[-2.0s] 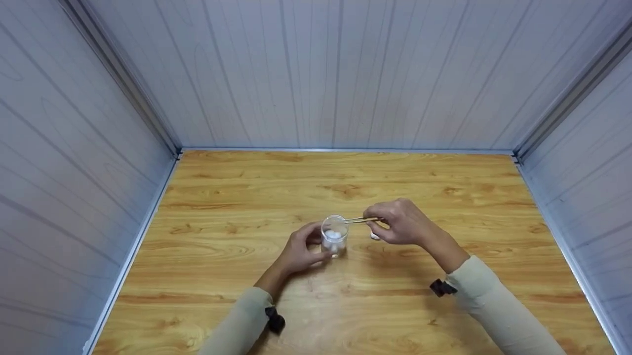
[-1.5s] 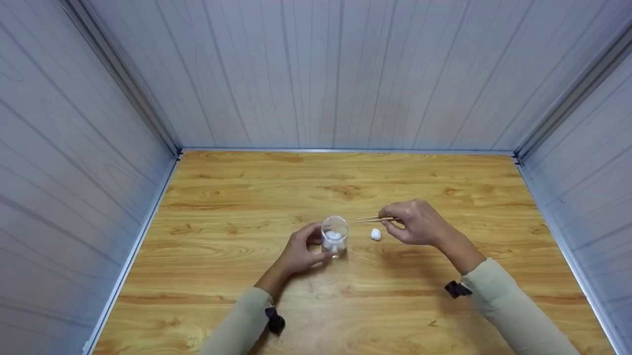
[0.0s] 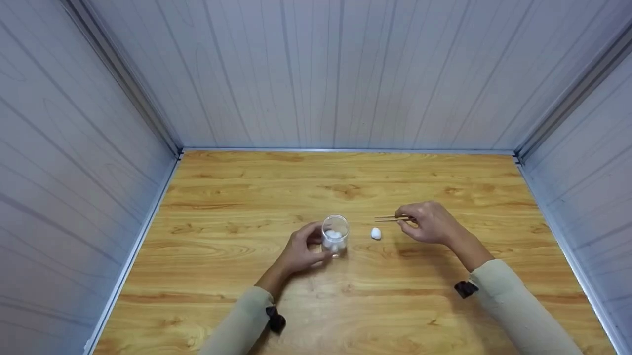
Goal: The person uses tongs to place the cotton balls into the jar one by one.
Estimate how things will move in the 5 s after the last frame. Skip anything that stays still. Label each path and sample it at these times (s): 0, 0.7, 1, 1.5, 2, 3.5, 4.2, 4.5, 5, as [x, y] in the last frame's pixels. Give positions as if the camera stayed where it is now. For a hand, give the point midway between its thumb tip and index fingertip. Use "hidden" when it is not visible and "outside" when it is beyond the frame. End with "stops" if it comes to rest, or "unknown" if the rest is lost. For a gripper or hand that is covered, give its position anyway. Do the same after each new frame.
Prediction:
metal tweezers: [394, 218] [394, 224] [392, 227] [391, 231] [391, 231] [396, 214] [395, 210] [393, 208] [387, 207]
white cotton ball: [376, 234] [376, 234] [376, 234] [376, 234] [376, 234] [379, 217] [378, 212] [375, 210] [369, 209]
right hand: [394, 219] [395, 224] [393, 227] [392, 231] [392, 232] [396, 216] [397, 212] [395, 210] [389, 209]

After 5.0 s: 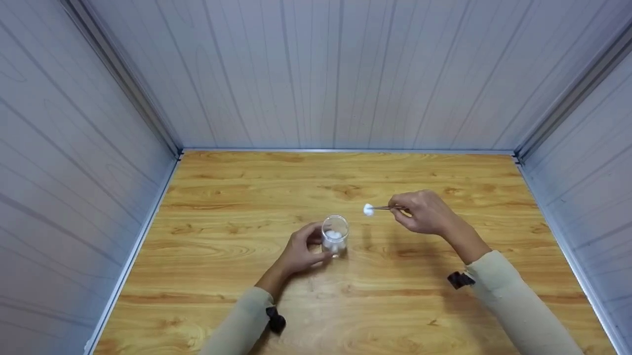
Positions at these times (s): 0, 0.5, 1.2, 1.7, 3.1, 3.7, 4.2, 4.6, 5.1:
metal tweezers: [387, 207] [378, 209] [363, 213] [359, 215] [364, 216] [374, 214] [378, 211] stops
white cotton ball: [368, 209] [358, 210] [342, 215] [338, 218] hidden hidden hidden hidden hidden
right hand: [389, 209] [380, 210] [364, 215] [360, 216] [368, 216] [377, 216] [379, 212] stops

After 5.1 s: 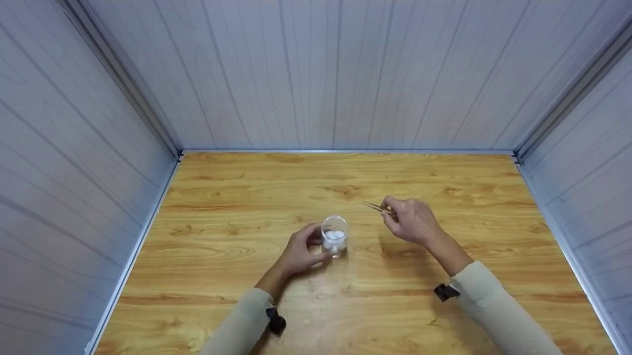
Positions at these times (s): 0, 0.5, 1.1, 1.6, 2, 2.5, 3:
metal tweezers: [379, 208] [379, 213] [381, 218] [381, 223] [376, 230] [374, 235] [372, 235]
right hand: [380, 211] [381, 218] [380, 220] [378, 223] [372, 230] [369, 234] [368, 233]

